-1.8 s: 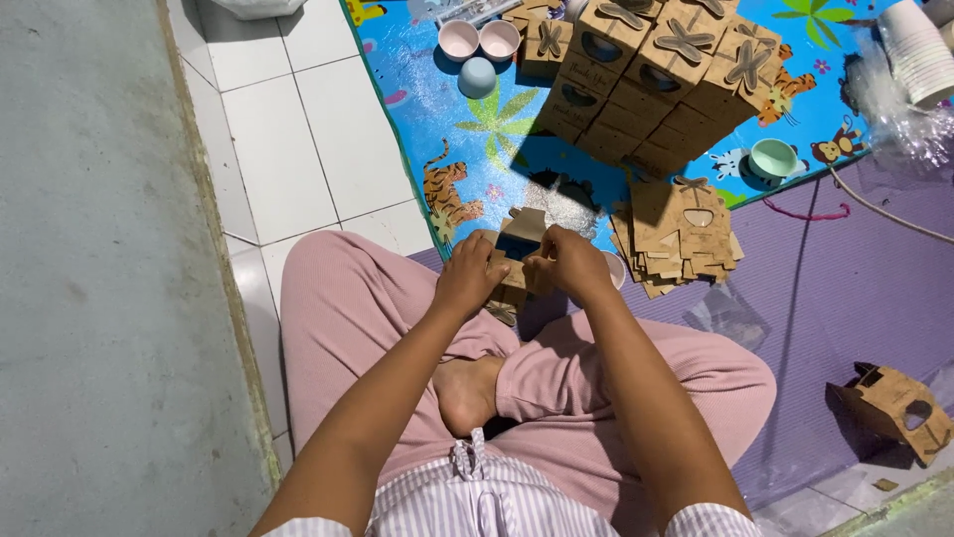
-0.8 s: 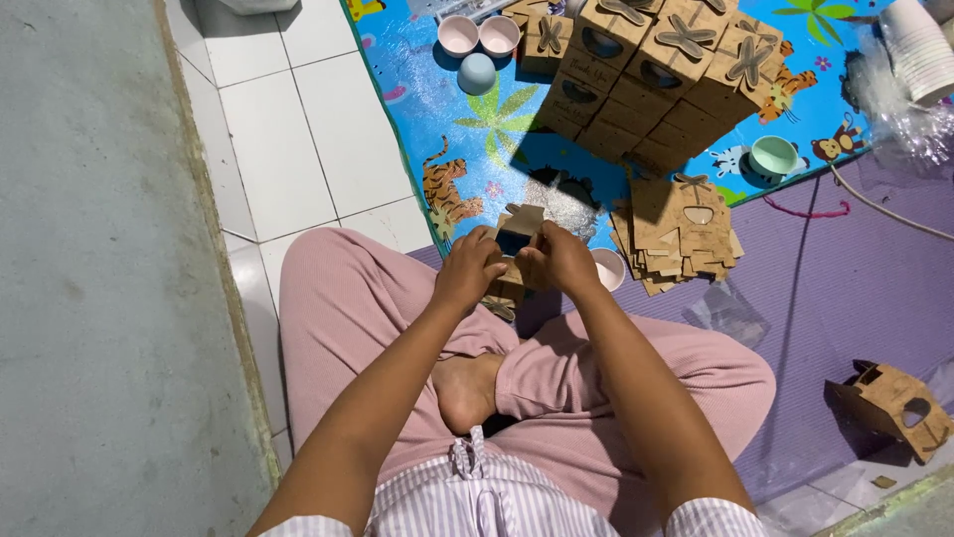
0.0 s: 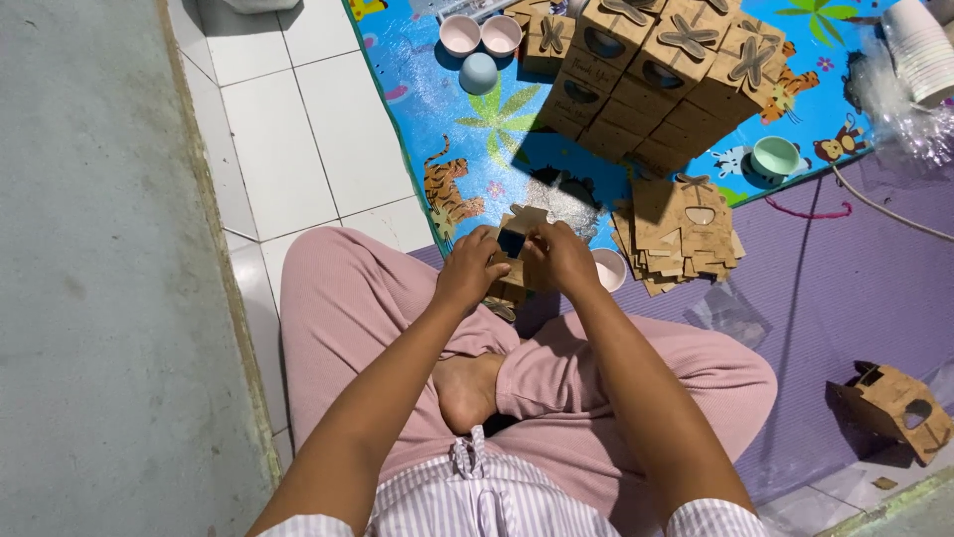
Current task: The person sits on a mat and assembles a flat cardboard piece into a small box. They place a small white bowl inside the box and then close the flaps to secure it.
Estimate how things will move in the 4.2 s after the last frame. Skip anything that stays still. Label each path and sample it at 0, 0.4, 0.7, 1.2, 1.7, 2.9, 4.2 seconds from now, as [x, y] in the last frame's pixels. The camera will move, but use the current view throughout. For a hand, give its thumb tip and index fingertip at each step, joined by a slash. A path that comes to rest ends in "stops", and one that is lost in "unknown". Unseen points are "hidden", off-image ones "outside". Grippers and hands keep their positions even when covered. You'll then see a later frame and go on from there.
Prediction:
left hand: [508, 267]/[496, 257] [509, 268]/[494, 249] [500, 251]/[475, 218] [495, 257]/[472, 213] [513, 268]/[517, 239] stops

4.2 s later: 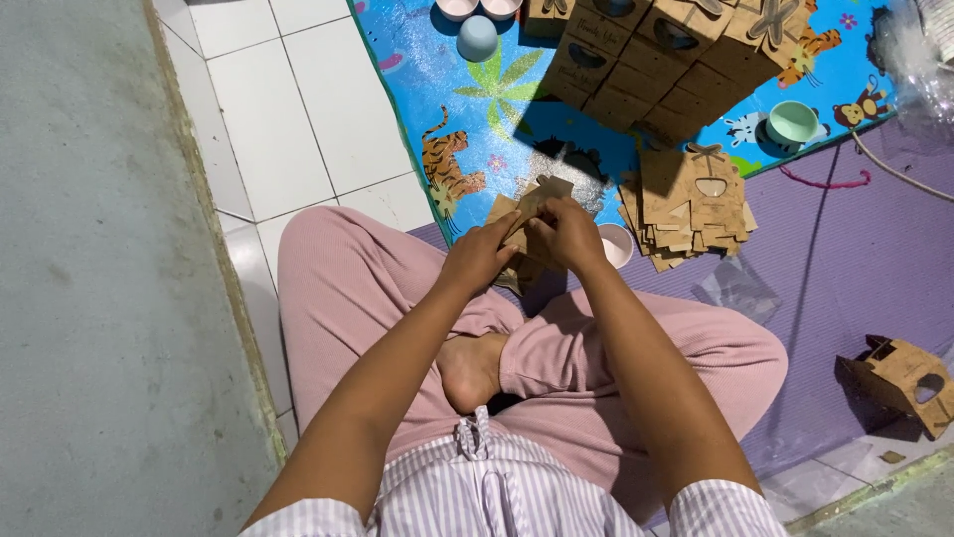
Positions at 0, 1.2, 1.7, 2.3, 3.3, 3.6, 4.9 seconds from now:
small brown cardboard box: [526, 236] [528, 230] [536, 229] [529, 224] [531, 198] [555, 173] [511, 214]
left hand: [516, 249]/[516, 214] [515, 246]/[524, 223] [516, 249]/[516, 214] [525, 246]/[499, 221] [531, 226]/[495, 206] [513, 220]/[488, 195] [480, 196]/[483, 196]
right hand: [536, 228]/[541, 217] [540, 223]/[553, 212] [590, 190]/[595, 188] [543, 215]/[558, 203] [552, 191]/[557, 197] [562, 182]/[571, 174] [509, 229]/[512, 220]

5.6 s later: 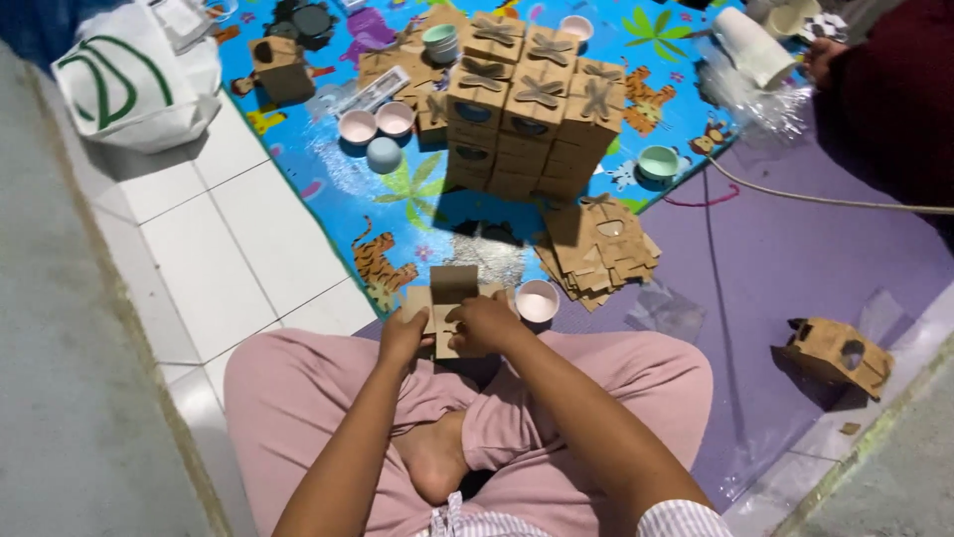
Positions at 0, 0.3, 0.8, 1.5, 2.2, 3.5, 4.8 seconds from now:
left hand: [427, 310]/[417, 310] [421, 305]/[409, 303] [423, 311]/[408, 282] [444, 333]/[443, 326] [424, 312]/[419, 280] [436, 319]/[427, 336] [440, 320]/[435, 337]
right hand: [454, 342]/[452, 325] [469, 326]/[462, 329] [471, 323]/[459, 329] [468, 318]/[460, 329] [461, 318]/[461, 323] [476, 301]/[492, 301] [473, 298]/[487, 305]

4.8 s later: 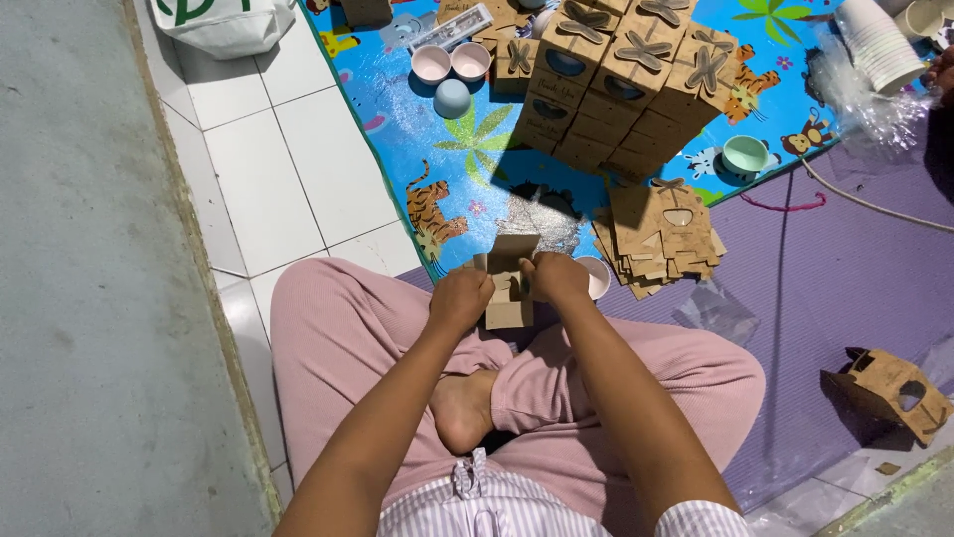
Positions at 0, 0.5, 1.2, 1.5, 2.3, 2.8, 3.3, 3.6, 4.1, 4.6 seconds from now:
small brown cardboard box: [508, 285] [502, 288] [499, 290] [515, 286] [407, 215] [455, 225] [498, 300] [520, 335] [531, 329] [532, 325]
left hand: [488, 279]/[479, 295] [479, 284]/[469, 298] [471, 261]/[468, 290] [487, 266]/[489, 287] [406, 244]/[409, 241] [437, 237]/[446, 245] [472, 279]/[460, 301] [500, 318]/[497, 315] [512, 317]/[501, 315] [517, 328]/[519, 324]
right hand: [525, 262]/[535, 272] [525, 266]/[529, 274] [520, 264]/[530, 280] [673, 309]/[678, 308] outside/[890, 526] [550, 482]/[543, 443] [519, 398]/[510, 385] [529, 355]/[526, 334] [539, 346]/[541, 336] [530, 350]/[533, 336]

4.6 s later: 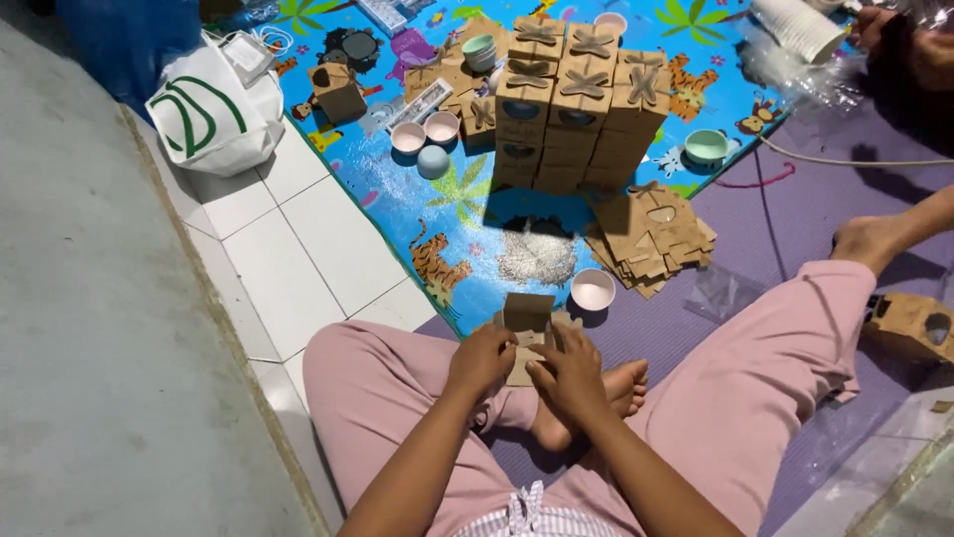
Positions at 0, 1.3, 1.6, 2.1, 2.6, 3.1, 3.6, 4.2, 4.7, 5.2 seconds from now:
small brown cardboard box: [526, 342] [530, 326] stops
small pale pink bowl: [592, 289] [592, 289] [592, 289] [592, 289] [592, 289] [592, 289] [592, 289] [601, 298] [605, 301] [587, 321]
small pale pink bowl: hidden hidden hidden hidden hidden hidden hidden [600, 300] [607, 300] [585, 278]
left hand: [511, 346]/[514, 343] [520, 360]/[520, 355] [524, 359]/[521, 353] [516, 358]/[516, 355] [517, 358]/[514, 355] [515, 350]/[510, 343] [515, 344]/[513, 330] [509, 338]/[495, 300] [510, 331]/[500, 317] [515, 339]/[502, 315]
right hand: [529, 365]/[530, 352] [528, 360]/[522, 351] [532, 364]/[523, 353] [540, 368]/[526, 353] [540, 366]/[527, 356] [552, 343]/[546, 329] [574, 333]/[576, 311] [572, 333]/[574, 314] [586, 331]/[588, 322] [568, 345]/[578, 333]

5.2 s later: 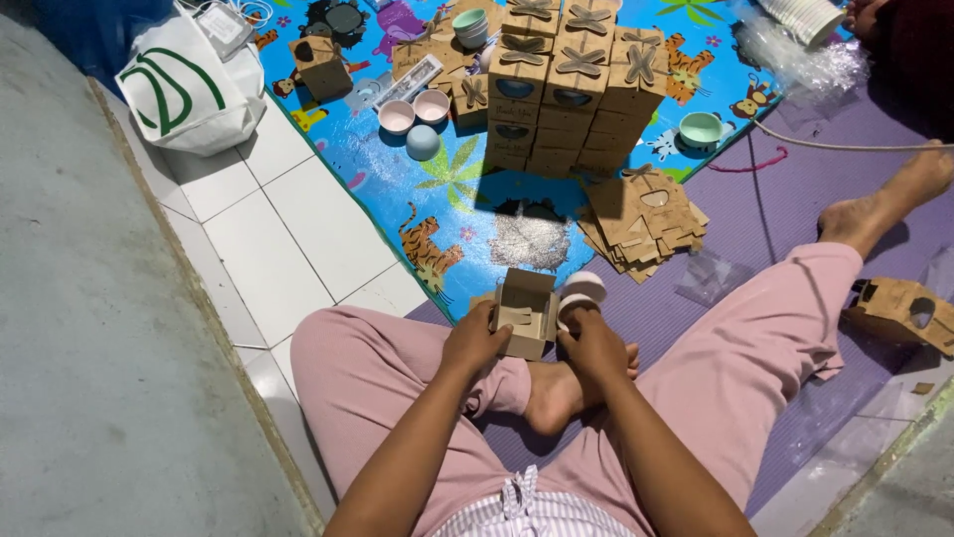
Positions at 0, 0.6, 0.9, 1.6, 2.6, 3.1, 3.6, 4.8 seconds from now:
small pale pink bowl: [578, 310] [575, 311] [576, 312] [580, 305] [522, 310] stops
left hand: [508, 330]/[494, 307] [507, 334]/[494, 312] [506, 335]/[495, 313] [507, 333]/[494, 326] stops
right hand: [561, 335]/[571, 322] [559, 336]/[569, 322] [560, 336]/[570, 322] [569, 312]/[575, 312] [515, 337]/[515, 327] [513, 337]/[513, 328] [514, 336]/[517, 331] [516, 335]/[518, 316]

